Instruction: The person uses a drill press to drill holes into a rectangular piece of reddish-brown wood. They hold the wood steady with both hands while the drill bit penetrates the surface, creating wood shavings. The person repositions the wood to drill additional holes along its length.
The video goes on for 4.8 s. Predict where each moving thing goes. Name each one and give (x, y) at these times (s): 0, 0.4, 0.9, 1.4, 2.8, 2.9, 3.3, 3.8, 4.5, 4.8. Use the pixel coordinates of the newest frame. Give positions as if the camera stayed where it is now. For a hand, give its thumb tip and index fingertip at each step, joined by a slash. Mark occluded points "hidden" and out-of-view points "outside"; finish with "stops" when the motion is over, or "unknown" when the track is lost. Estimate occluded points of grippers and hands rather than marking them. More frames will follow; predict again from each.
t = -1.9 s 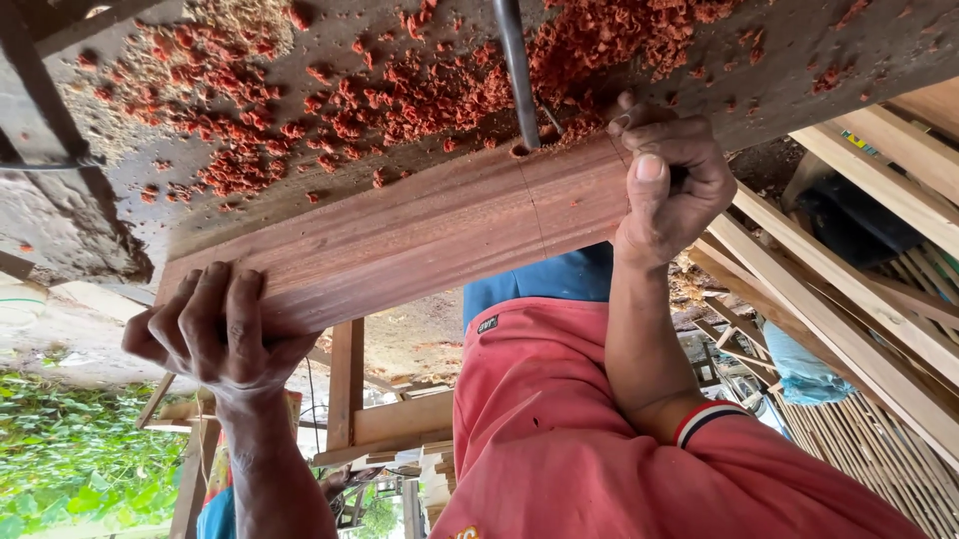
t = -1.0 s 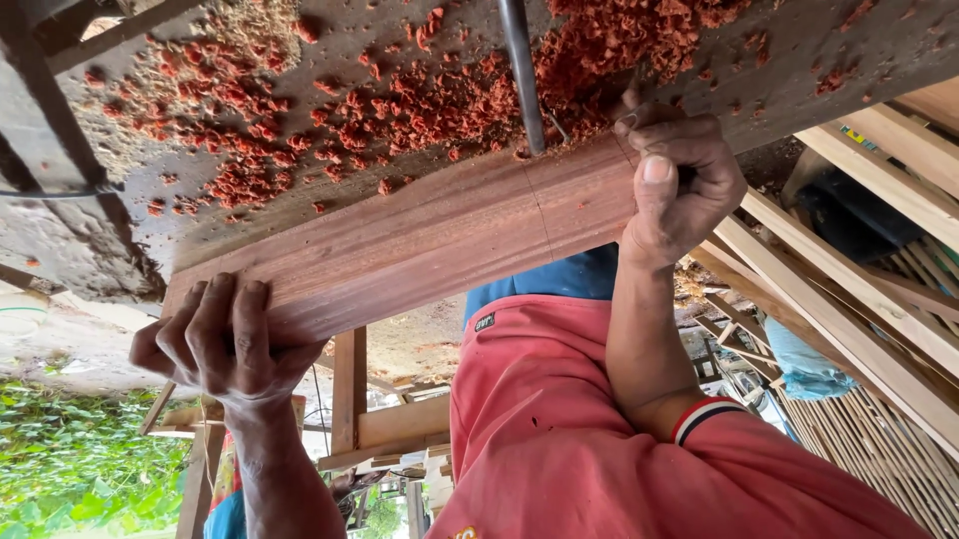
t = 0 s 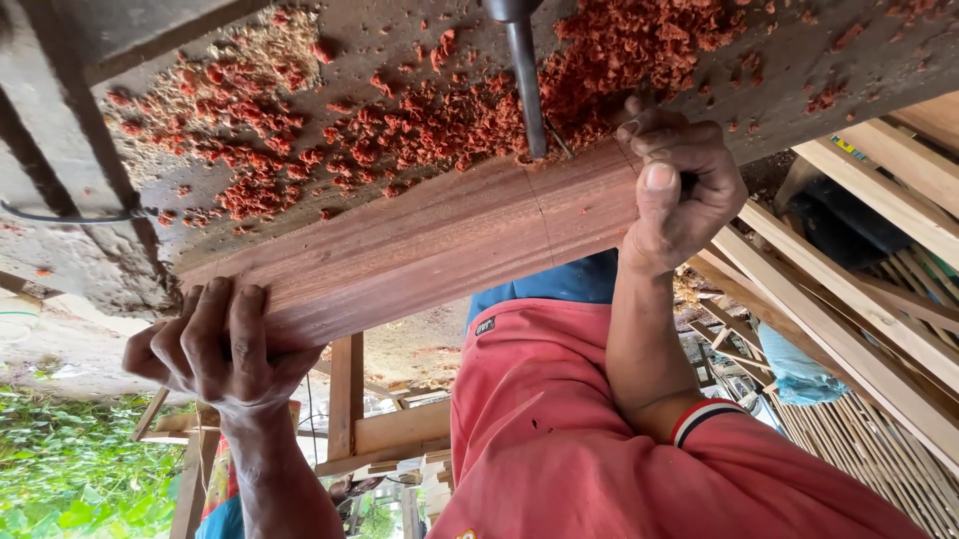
left hand: (258, 323)/(254, 289) (263, 322)/(250, 287) (248, 327)/(242, 281) (278, 308)/(253, 282) (288, 332)/(259, 283) (258, 335)/(256, 281) (247, 332)/(251, 280) (281, 323)/(274, 292) (282, 327)/(251, 278) (251, 309)/(244, 269)
right hand: (652, 178)/(644, 159) (657, 169)/(647, 155) (659, 161)/(651, 143) (659, 163)/(656, 150) (667, 166)/(656, 151) (667, 163)/(659, 151) (673, 149)/(658, 138) (652, 186)/(645, 178) (654, 170)/(648, 154) (668, 163)/(655, 151)

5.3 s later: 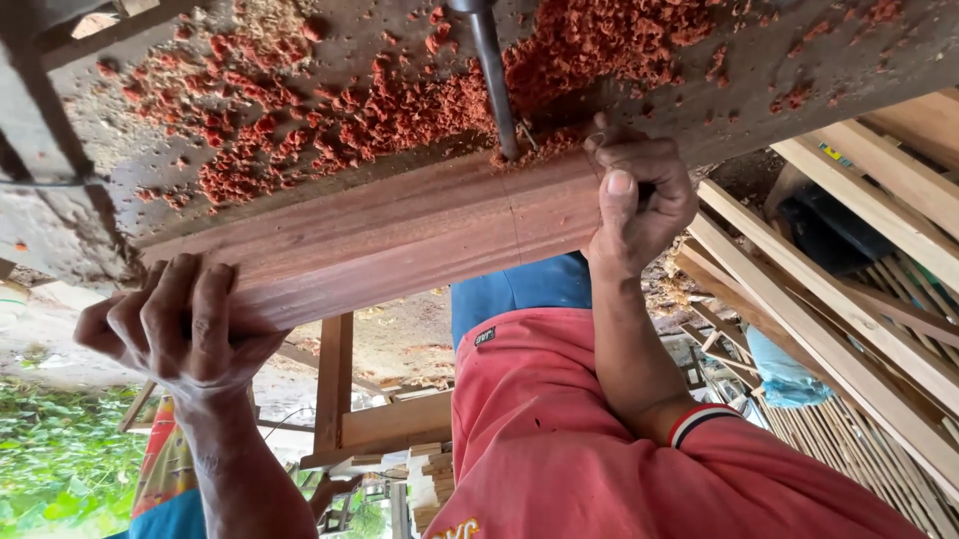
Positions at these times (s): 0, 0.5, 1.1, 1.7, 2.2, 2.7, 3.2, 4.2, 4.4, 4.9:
reddish-brown rectangular wood block: (378, 240) (377, 236) (372, 237) (362, 231) (368, 228) (368, 233) (323, 241) (324, 236) (321, 234) (306, 241)
left hand: (239, 309)/(223, 263) (236, 304)/(220, 269) (218, 304)/(215, 264) (215, 299)/(201, 266) (206, 299)/(204, 254) (247, 278)/(209, 254) (191, 294)/(164, 269) (172, 301)/(147, 261) (187, 305)/(146, 275) (146, 306)/(128, 258)
right hand: (612, 178)/(605, 170) (611, 175)/(602, 164) (604, 180)/(597, 173) (600, 147)/(595, 138) (622, 143)/(613, 134) (623, 165)/(614, 156) (589, 175)/(583, 156) (587, 172)/(577, 173) (581, 173)/(569, 167) (571, 155)/(563, 150)

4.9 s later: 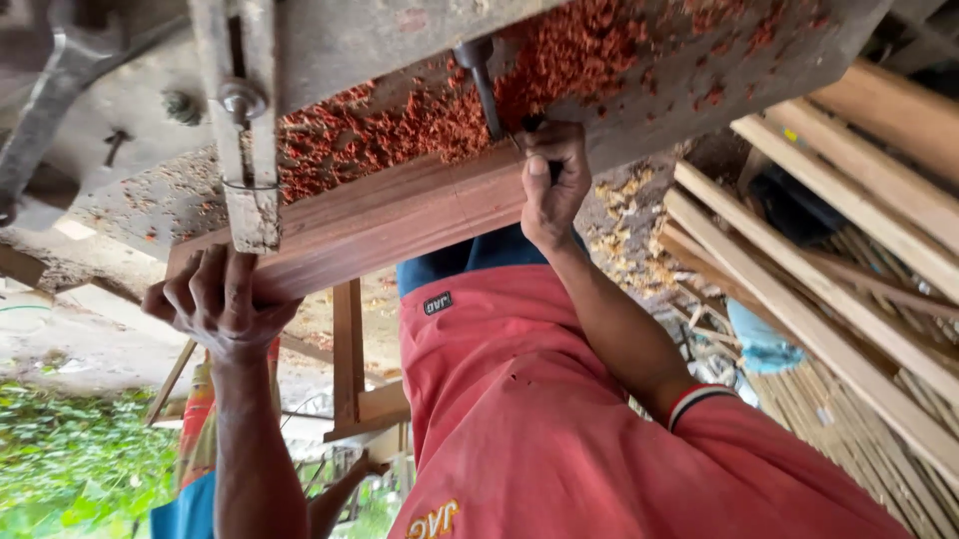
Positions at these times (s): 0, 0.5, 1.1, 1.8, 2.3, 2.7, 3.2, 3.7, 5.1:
reddish-brown rectangular wood block: (364, 226) (382, 220) (363, 228) (359, 227) (388, 225) (350, 235) (386, 221) (349, 227) (363, 227)
left hand: (251, 277)/(244, 243) (261, 278)/(275, 243) (253, 276)/(259, 257) (258, 266)/(263, 242) (334, 254)/(294, 238) (269, 252)/(266, 246) (300, 250)/(291, 225) (261, 249)/(247, 242) (274, 250)/(268, 230)
right hand: (536, 162)/(532, 157) (571, 156)/(561, 152) (553, 168)/(548, 157) (559, 153)/(552, 146) (588, 144)/(580, 139) (549, 163)/(548, 154) (581, 144)/(578, 134) (536, 154)/(538, 149) (555, 144)/(558, 138)

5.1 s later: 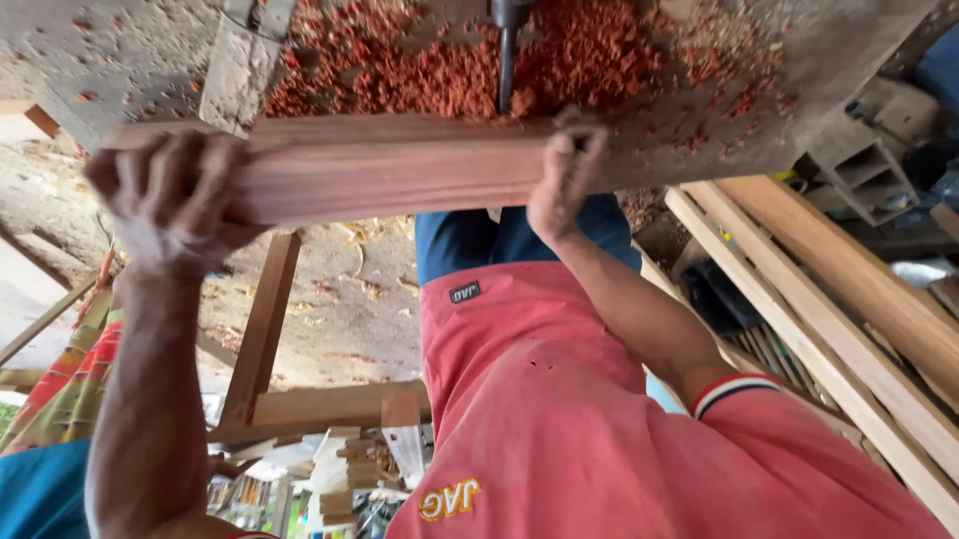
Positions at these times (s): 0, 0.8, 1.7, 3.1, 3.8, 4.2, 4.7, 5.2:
reddish-brown rectangular wood block: (345, 171) (376, 160) (348, 170) (378, 177) (904, 227) (954, 251) (886, 327) (725, 466)
left hand: (233, 169)/(234, 143) (253, 186)/(214, 108) (230, 161)/(224, 141) (294, 179)/(282, 147) (839, 360)/(821, 304) (895, 309)/(857, 277) (727, 424)/(741, 407) outside
right hand: (560, 142)/(562, 141) (560, 138)/(557, 137) (551, 142)/(548, 145) (594, 142)/(587, 131) (779, 282)/(834, 218) (909, 316)/(879, 250) (857, 316)/(812, 264) (729, 486)/(699, 440)

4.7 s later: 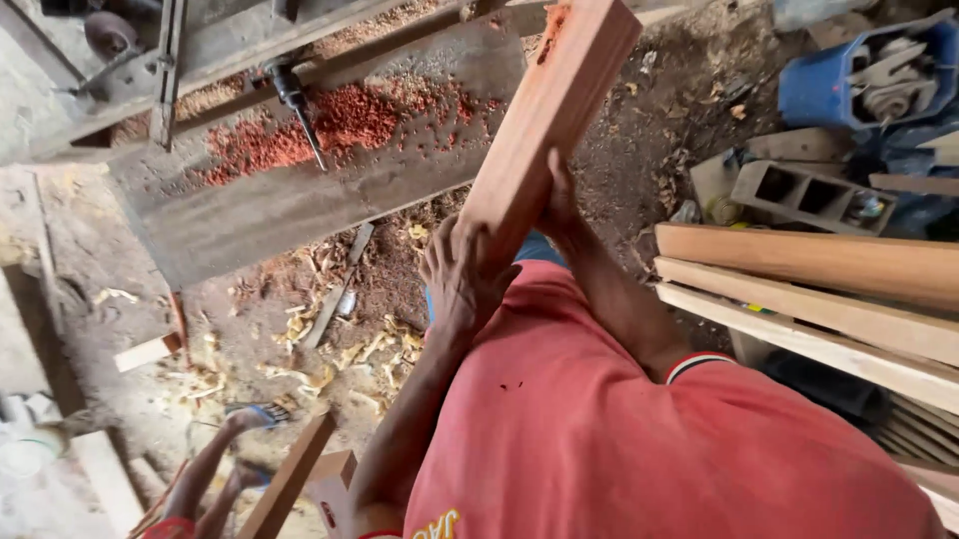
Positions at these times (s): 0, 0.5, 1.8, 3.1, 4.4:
reddish-brown rectangular wood block: (542, 132) (470, 259) (439, 456) (335, 195) (347, 143)
left hand: (519, 271)/(479, 223) (396, 345)/(356, 341) (388, 525)/(339, 465) (254, 244)/(253, 237) (251, 163)/(256, 163)
right hand: (553, 150)/(523, 146) (469, 266)/(434, 239) (441, 445)/(440, 440) (371, 196)/(345, 173) (371, 180)/(388, 138)

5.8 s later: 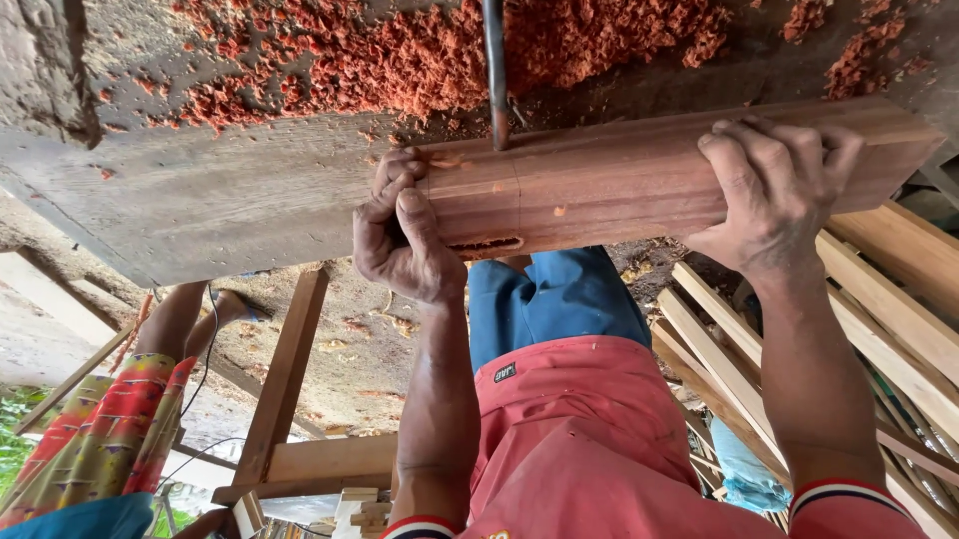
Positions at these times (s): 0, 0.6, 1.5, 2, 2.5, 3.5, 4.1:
reddish-brown rectangular wood block: (659, 178) (661, 173) (668, 153) (668, 150) (657, 191) (652, 165) (658, 163)
left hand: (404, 200)/(413, 190) (402, 191)/(413, 187) (394, 170)/(396, 156) (391, 164)/(399, 161) (408, 220)/(419, 214) (408, 192)/(417, 197) (403, 191)/(414, 217)
right hand: (679, 177)/(707, 138) (636, 200)/(710, 127) (653, 168)/(719, 104) (640, 190)/(721, 109) (644, 232)/(702, 148) (682, 181)/(715, 137) (693, 174)/(719, 133)

